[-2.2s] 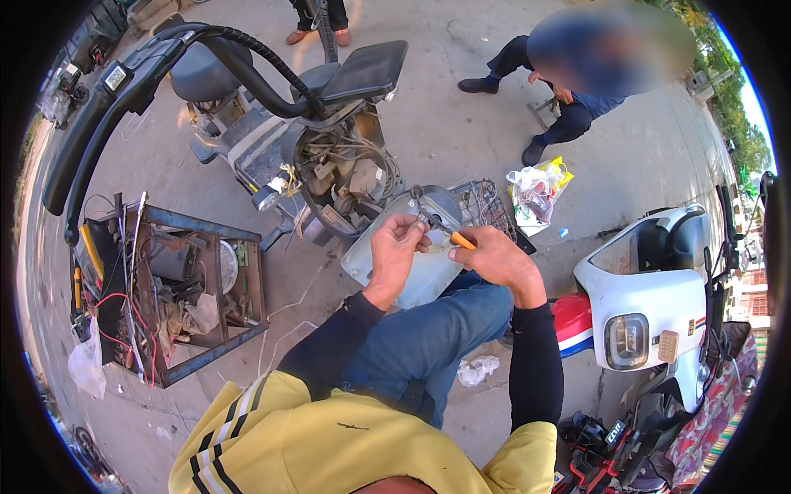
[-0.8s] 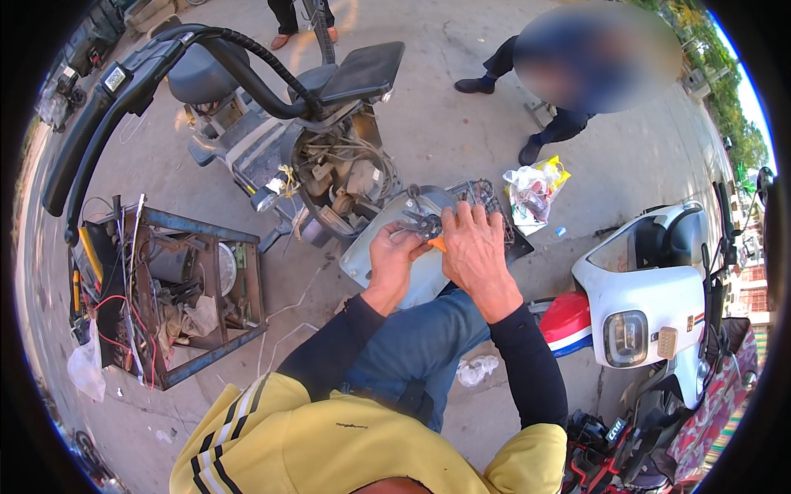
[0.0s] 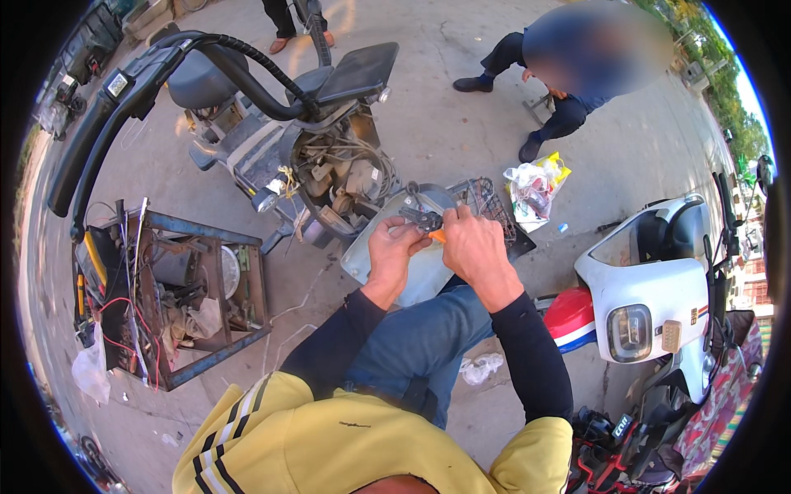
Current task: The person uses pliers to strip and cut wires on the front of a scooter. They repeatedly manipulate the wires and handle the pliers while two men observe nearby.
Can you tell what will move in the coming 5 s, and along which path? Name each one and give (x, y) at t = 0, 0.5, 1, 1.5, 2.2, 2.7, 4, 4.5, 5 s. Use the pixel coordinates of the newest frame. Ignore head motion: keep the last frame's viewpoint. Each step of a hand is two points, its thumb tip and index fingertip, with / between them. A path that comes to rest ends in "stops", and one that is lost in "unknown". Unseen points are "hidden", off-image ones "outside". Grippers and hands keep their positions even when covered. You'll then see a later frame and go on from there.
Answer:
orange-handled wire stripper pliers: (434, 225) (437, 197) (428, 189) (428, 189) (433, 189) (436, 188) (452, 239) (444, 230) (434, 225)
thin black scooter wires: (412, 207) (416, 210) (414, 203) (411, 192) (415, 191) (416, 207) stops
left hand: (417, 227)/(405, 220) (414, 218)/(414, 214) (412, 213)/(407, 209) (405, 195)/(399, 195) (412, 194)/(405, 195) (417, 216)/(418, 223) (421, 225)/(419, 215) (423, 231)/(418, 209) (422, 229)/(423, 223)
right hand: (450, 236)/(455, 225) (427, 212)/(433, 201) (421, 207)/(420, 199) (420, 207)/(419, 199) (421, 206)/(424, 197) (423, 208)/(426, 199) (469, 255)/(470, 230) (466, 240)/(470, 227) (455, 237)/(461, 223)

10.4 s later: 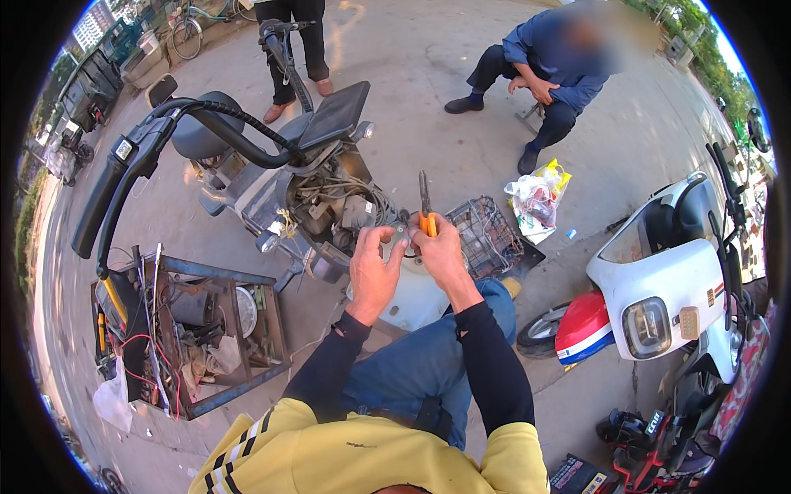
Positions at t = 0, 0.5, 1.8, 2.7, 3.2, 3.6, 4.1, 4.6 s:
orange-handled wire stripper pliers: (426, 210) (428, 204) (422, 199) (423, 207) (420, 207) (419, 208) (416, 207) (411, 208)
left hand: (404, 243)/(393, 236) (396, 227)/(395, 227) (405, 232)/(400, 222) (396, 221)/(396, 223) (397, 224)/(395, 223) (398, 226)/(395, 223) (396, 228)/(394, 226) (392, 232)/(395, 227)

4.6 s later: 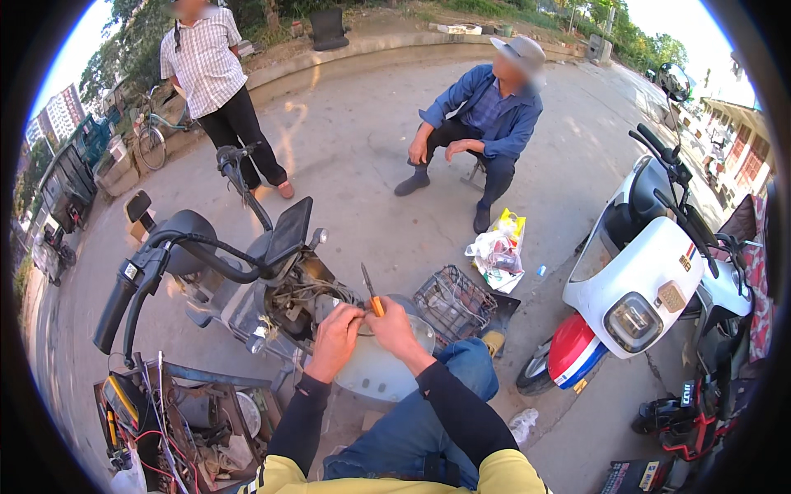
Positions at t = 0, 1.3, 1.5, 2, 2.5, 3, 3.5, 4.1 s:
orange-handled wire stripper pliers: (373, 295) (386, 322) (386, 320) (387, 319) (392, 319) (395, 311) (414, 302) (383, 330)
left hand: (359, 319)/(360, 315) (351, 298)/(356, 300) (352, 298)/(357, 300) (352, 298)/(357, 299) (357, 306)/(361, 304) (357, 291)/(358, 294) (356, 292)/(358, 298) (350, 301)/(356, 303)
right hand: (368, 314)/(370, 305) (385, 338)/(393, 342) (384, 334)/(396, 342) (390, 334)/(401, 334) (404, 327)/(406, 319) (403, 316)/(408, 308) (405, 315)/(412, 314) (382, 342)/(397, 325)

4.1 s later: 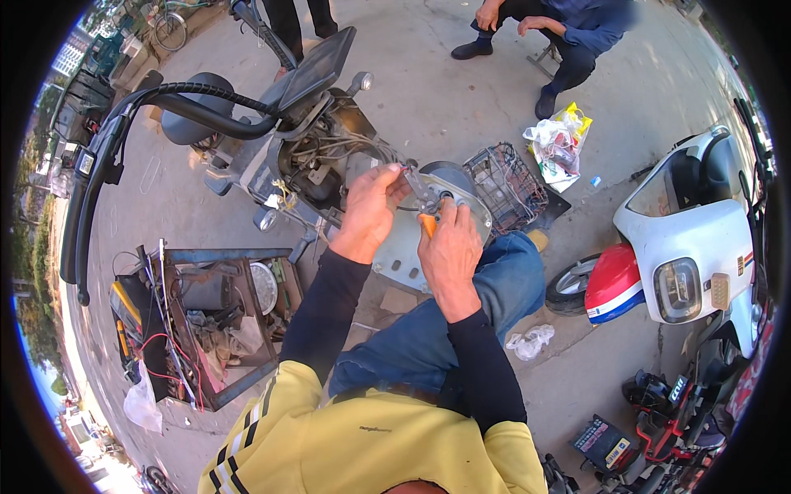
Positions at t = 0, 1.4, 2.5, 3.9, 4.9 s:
left hand: (393, 165)/(399, 168) (412, 166)/(412, 165) (404, 164)/(410, 164) (403, 164)/(404, 167) (398, 161)/(404, 162)
right hand: (425, 222)/(447, 203) (436, 209)/(445, 207) (422, 210)/(417, 223) (424, 216)/(430, 218) (416, 217)/(414, 228)

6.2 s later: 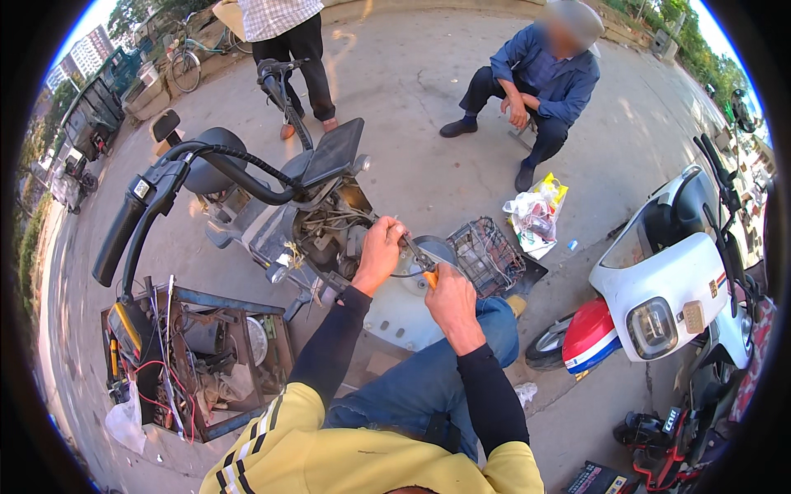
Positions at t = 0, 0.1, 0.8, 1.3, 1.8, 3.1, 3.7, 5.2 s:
orange-handled wire stripper pliers: (426, 266) (427, 264) (439, 234) (416, 219) (435, 222) (441, 216) (443, 217) (429, 254)
thin black scooter wires: (404, 235) (402, 235) (415, 241) (403, 237) (417, 240) (417, 245) (416, 244) (401, 234)
left hand: (399, 226)/(402, 232) (398, 225)/(402, 232) (404, 239)/(405, 232) (407, 239)/(402, 234) (413, 246)/(411, 239) (410, 243)/(404, 237) (411, 242)/(409, 240) (401, 235)/(401, 234)
right hand: (434, 281)/(439, 276) (434, 280)/(439, 273) (426, 246)/(431, 236) (409, 229)/(417, 216) (421, 238)/(424, 231) (423, 233)/(425, 227) (423, 232)/(425, 226) (435, 264)/(440, 254)

